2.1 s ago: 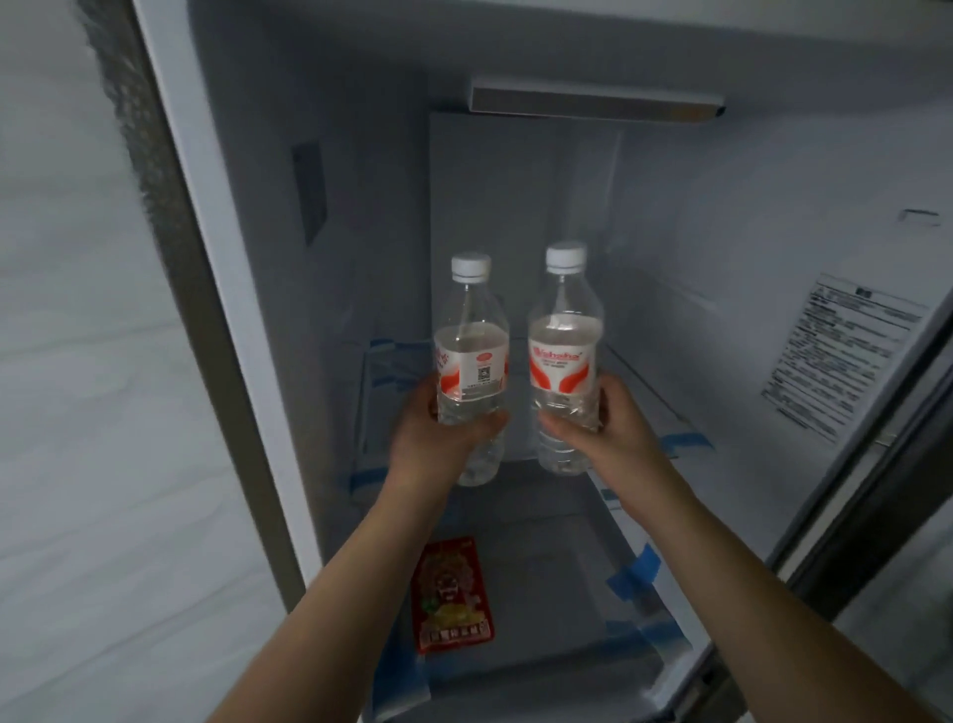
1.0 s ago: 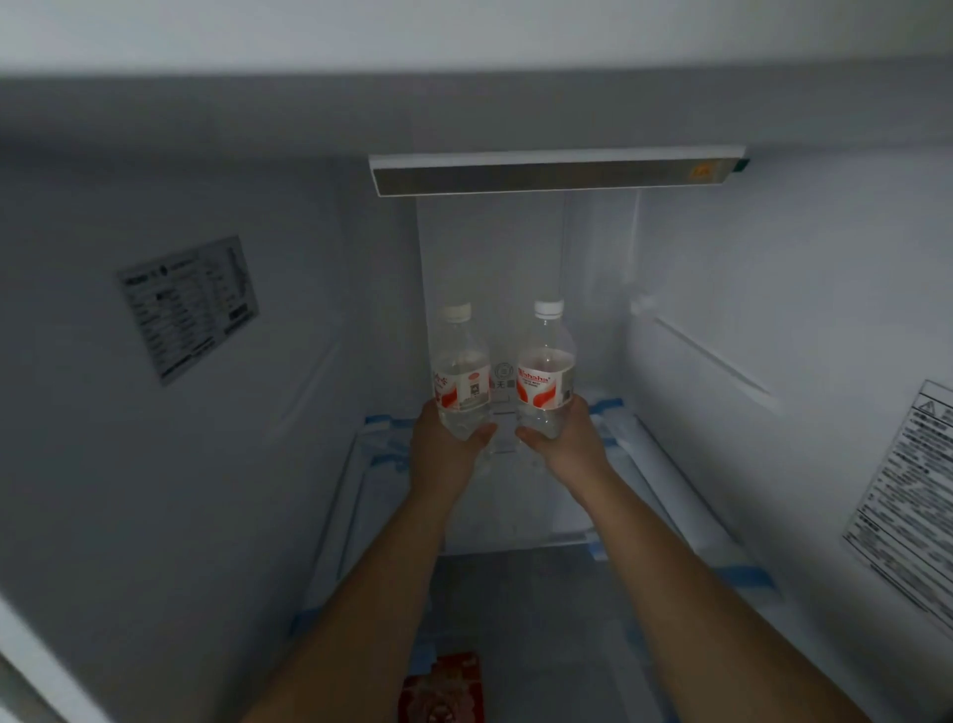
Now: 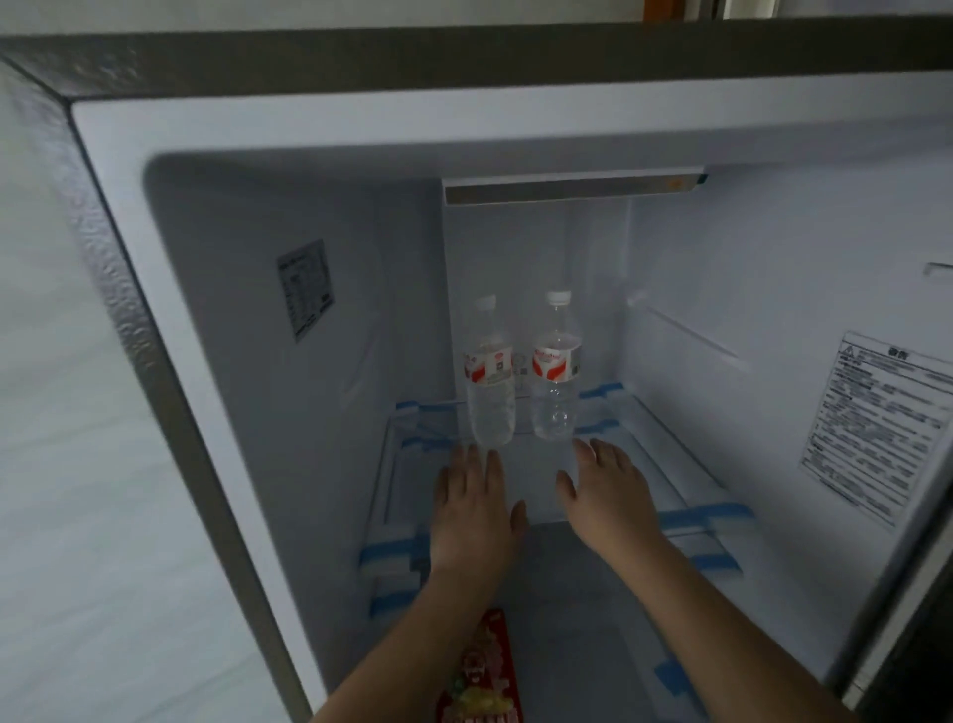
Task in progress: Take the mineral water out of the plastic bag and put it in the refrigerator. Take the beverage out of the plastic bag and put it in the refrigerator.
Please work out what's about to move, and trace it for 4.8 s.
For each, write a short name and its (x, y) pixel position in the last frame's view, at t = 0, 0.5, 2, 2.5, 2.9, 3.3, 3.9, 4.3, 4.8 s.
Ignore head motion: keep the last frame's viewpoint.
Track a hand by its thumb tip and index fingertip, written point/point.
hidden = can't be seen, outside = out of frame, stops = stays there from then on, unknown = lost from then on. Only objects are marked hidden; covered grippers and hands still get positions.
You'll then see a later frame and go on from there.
left hand: (520, 496)/(485, 445) (510, 661)/(487, 591) unknown
right hand: (559, 471)/(576, 441) (581, 634)/(593, 577) unknown

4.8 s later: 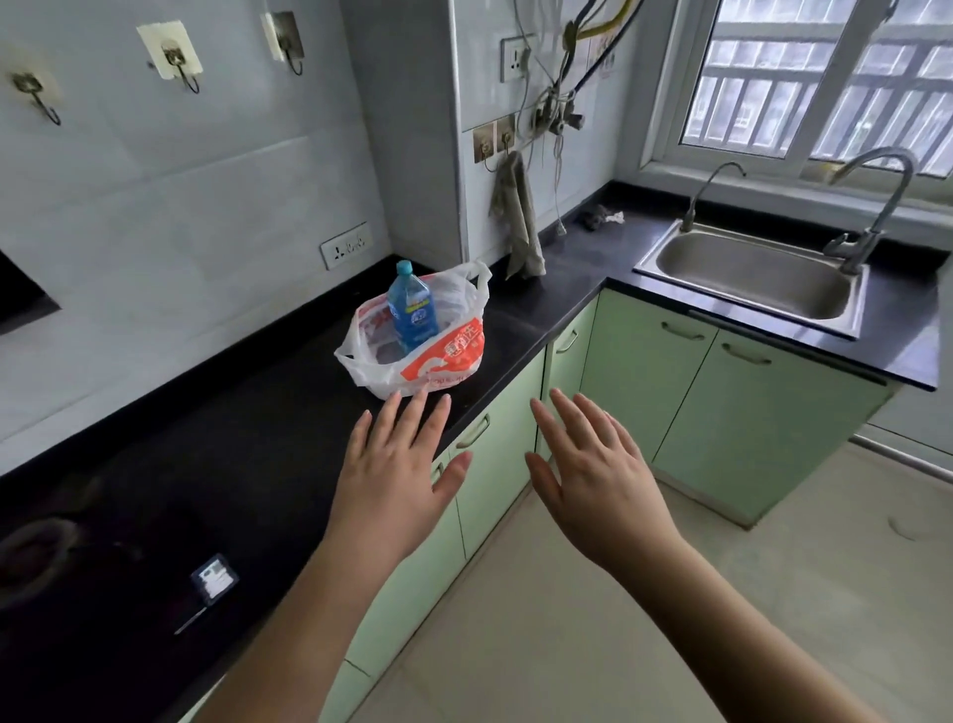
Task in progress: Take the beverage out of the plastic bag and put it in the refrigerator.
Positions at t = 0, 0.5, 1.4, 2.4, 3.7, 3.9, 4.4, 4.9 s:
blue beverage bottle: (412, 310) (412, 310) (412, 310) (412, 304) (405, 266) (406, 262) (381, 261) (354, 230)
left hand: (468, 447)/(443, 382) (474, 377)/(441, 347) (398, 305)/(383, 294) (423, 318)/(389, 302) (418, 259)/(390, 241) (417, 256)/(390, 235) (388, 264)/(360, 236) (351, 226)/(340, 212)
right hand: (528, 449)/(536, 389) (524, 363)/(520, 323) (413, 302)/(419, 282) (422, 297)/(428, 278) (438, 270)/(427, 276) (430, 268)/(420, 277) (405, 271)/(392, 283) (399, 261)/(387, 275)

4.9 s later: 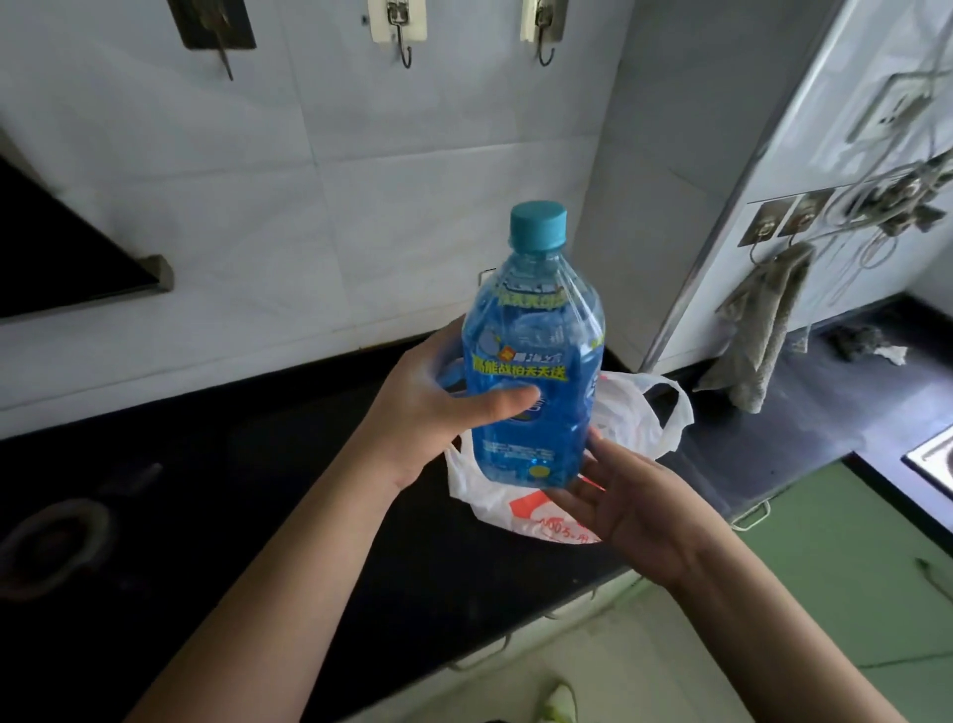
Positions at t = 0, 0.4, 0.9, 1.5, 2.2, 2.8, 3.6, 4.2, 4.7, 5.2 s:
blue beverage bottle: (532, 361) (548, 331) (645, 316) hidden hidden hidden hidden hidden hidden hidden
left hand: (532, 393)/(523, 339) (572, 358)/(545, 301) (657, 426)/(586, 306) unknown
right hand: (581, 431)/(551, 430) (593, 407)/(546, 411) (691, 396)/(651, 410) outside unknown

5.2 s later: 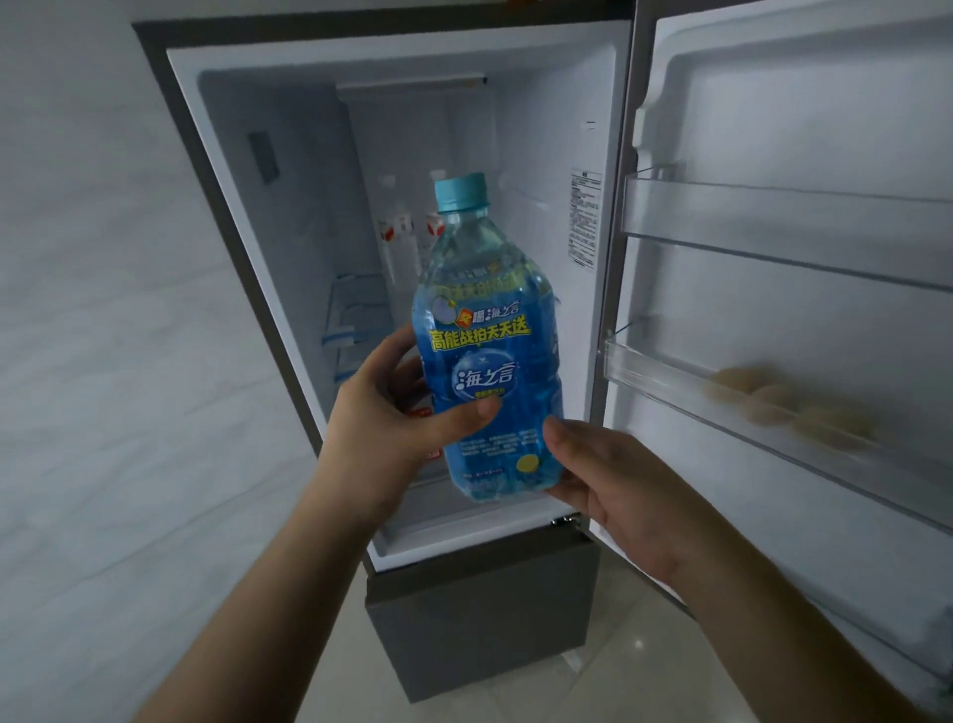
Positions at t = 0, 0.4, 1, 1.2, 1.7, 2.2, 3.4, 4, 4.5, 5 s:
blue beverage bottle: (488, 350) (441, 323) (409, 282) (416, 272) (429, 249) stops
left hand: (487, 412)/(458, 342) (436, 366)/(414, 310) (404, 313)/(386, 267) (413, 299)/(393, 258) (433, 265)/(410, 236) (436, 271)/(415, 245) (424, 277)/(399, 255) (394, 386)/(392, 364) (413, 473)/(398, 436) (489, 595)/(467, 540)
right hand: (542, 418)/(512, 441) (472, 374)/(471, 357) (428, 320)/(430, 292) (431, 303)/(433, 277) (447, 274)/(443, 252) (448, 274)/(447, 258) (446, 288)/(452, 276) (436, 379)/(445, 353) (449, 478)/(466, 444) (519, 560)/(528, 516)

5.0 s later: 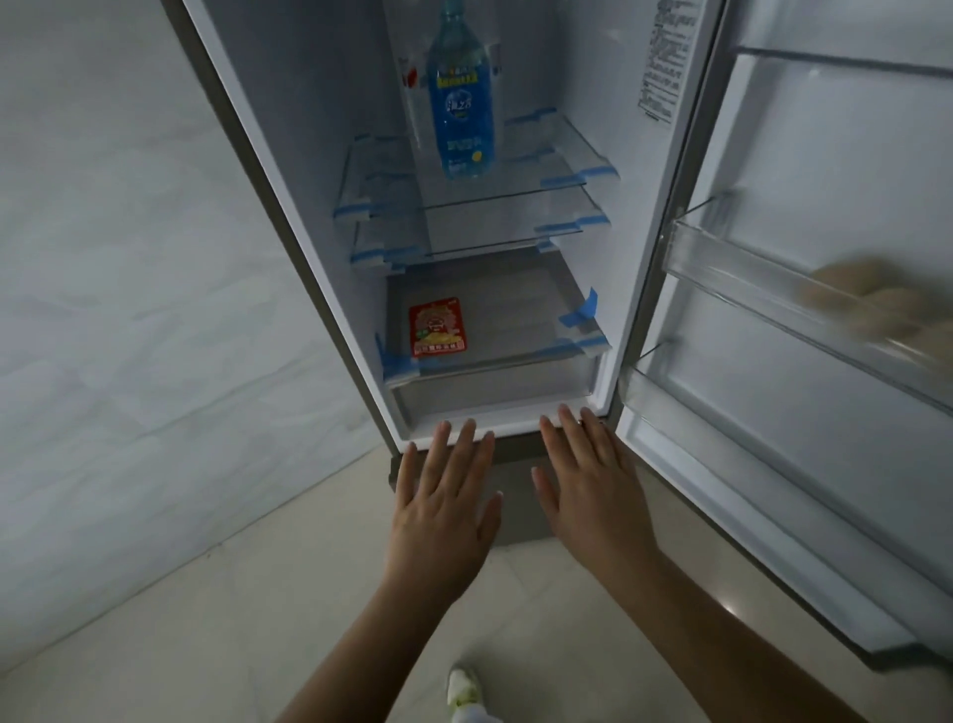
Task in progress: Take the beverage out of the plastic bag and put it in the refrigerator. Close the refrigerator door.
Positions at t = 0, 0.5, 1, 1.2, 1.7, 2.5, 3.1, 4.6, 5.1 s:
gray refrigerator door: (826, 298) (826, 298) (826, 298) (826, 298) (826, 298) (864, 283) (801, 296) (547, 239) (558, 178)
left hand: (500, 497)/(482, 441) (476, 579)/(447, 505) (584, 648)/(561, 558) (689, 661)/(662, 568) (841, 656)/(843, 580) (749, 626)/(800, 564) (690, 718)/(741, 642) outside/(545, 655) (486, 632)/(396, 560)
right hand: (537, 466)/(551, 422) (547, 571)/(561, 508) (654, 630)/(669, 564) (745, 651)/(764, 582) (919, 669)/(924, 595) outside/(854, 686) outside (535, 706)/(490, 696) (474, 500)/(510, 349)

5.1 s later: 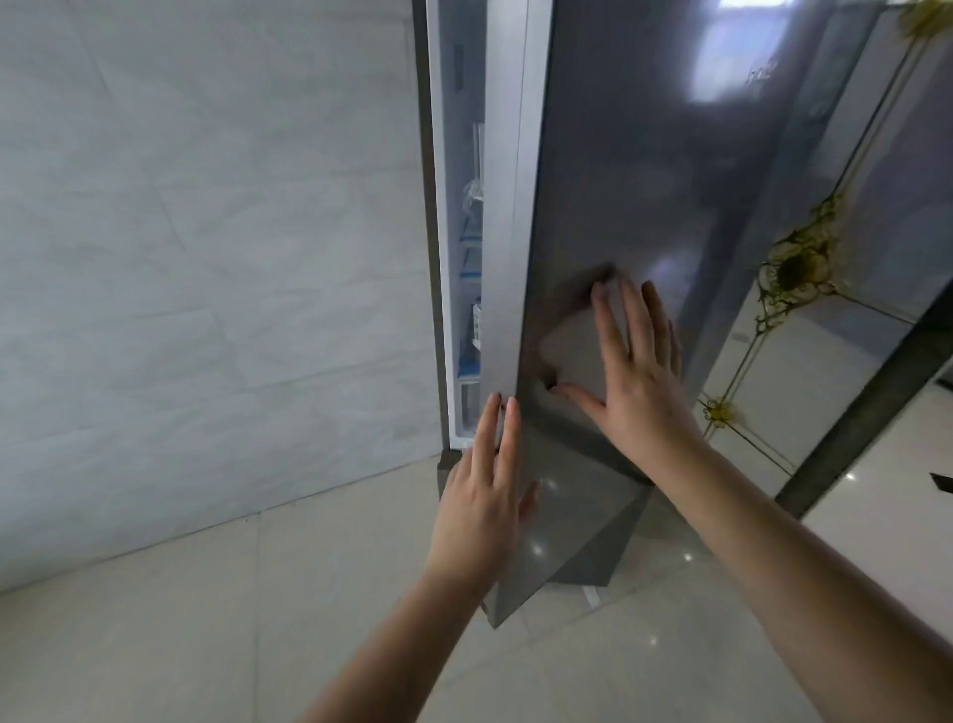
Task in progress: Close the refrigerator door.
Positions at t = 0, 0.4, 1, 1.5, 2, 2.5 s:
gray refrigerator door: (633, 239) (600, 215) (573, 199) (582, 188) (589, 195) (590, 195)
left hand: (542, 486)/(506, 403) (486, 414)/(467, 343) (476, 339)/(465, 274) (468, 299)/(460, 246) (475, 288)/(466, 244) (475, 300)/(465, 245)
right hand: (557, 384)/(600, 289) (527, 346)/(548, 266) (524, 309)/(526, 257) (506, 281)/(511, 236) stops

